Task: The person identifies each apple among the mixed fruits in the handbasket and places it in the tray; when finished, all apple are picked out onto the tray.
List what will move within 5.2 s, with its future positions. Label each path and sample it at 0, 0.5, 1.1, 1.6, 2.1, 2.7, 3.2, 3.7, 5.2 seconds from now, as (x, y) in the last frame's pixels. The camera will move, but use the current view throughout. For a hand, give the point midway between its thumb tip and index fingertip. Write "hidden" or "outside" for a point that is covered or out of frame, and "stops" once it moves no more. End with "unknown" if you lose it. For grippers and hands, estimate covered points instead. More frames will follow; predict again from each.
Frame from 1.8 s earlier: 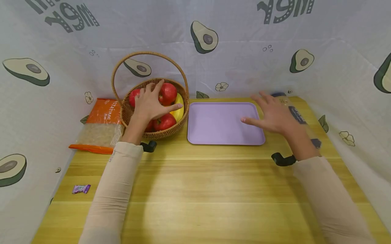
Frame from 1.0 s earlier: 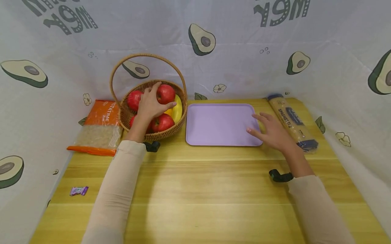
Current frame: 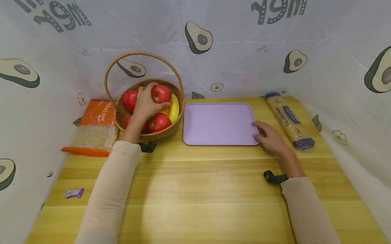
red apple: (161, 95) (161, 96) (165, 100) (178, 98) (200, 101) (207, 103) (205, 106) stops
left hand: (169, 93) (170, 93) (175, 96) (186, 95) (208, 96) (214, 99) (211, 102) (210, 104) (172, 99)

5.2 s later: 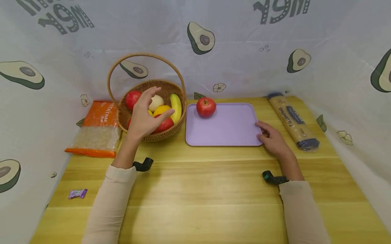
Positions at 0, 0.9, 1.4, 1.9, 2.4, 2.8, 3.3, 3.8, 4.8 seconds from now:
red apple: (134, 100) (134, 100) (138, 100) (139, 100) (140, 101) (140, 100) (146, 101) (152, 103) (190, 103)
left hand: (174, 99) (151, 97) (147, 96) (149, 100) (149, 99) (149, 98) (155, 97) (160, 98) (197, 98)

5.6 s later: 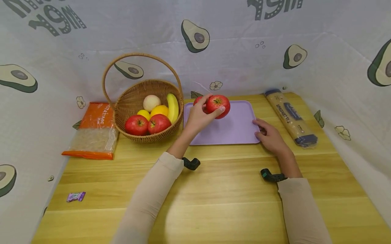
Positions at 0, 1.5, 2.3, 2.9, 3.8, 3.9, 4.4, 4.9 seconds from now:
red apple: (218, 106) (230, 105) stops
left hand: (225, 100) (236, 101) (224, 111) (188, 112) (155, 118) (155, 118) (150, 119) (150, 123)

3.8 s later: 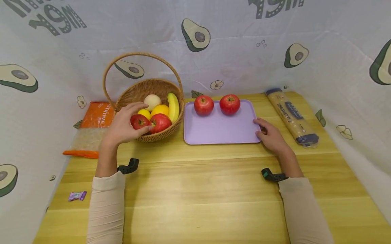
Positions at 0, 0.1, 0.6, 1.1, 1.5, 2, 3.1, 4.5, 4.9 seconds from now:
red apple: (138, 123) (138, 123) (138, 124) (139, 124) (138, 122) (136, 120) (152, 108) (206, 121) (204, 123)
left hand: (156, 117) (155, 117) (151, 118) (151, 123) (150, 123) (148, 119) (160, 104) (215, 116) (213, 118)

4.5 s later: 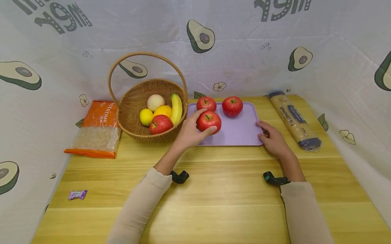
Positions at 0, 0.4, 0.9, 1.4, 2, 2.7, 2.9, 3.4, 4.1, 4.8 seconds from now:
red apple: (161, 125) (161, 125) (161, 125) (161, 125) (161, 125) (161, 125) (161, 125) (162, 123) (161, 121) (163, 116)
left hand: (218, 118) (216, 120) (216, 122) (214, 122) (179, 113) (171, 118) (171, 117) (173, 118) (170, 120) (172, 113)

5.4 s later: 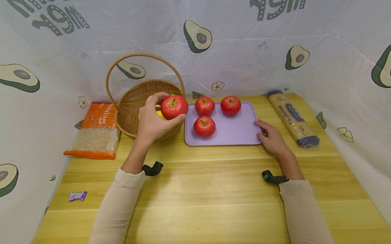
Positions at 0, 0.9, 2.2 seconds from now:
red apple: (174, 108) (214, 117) (236, 124)
left hand: (183, 105) (227, 114) (246, 121)

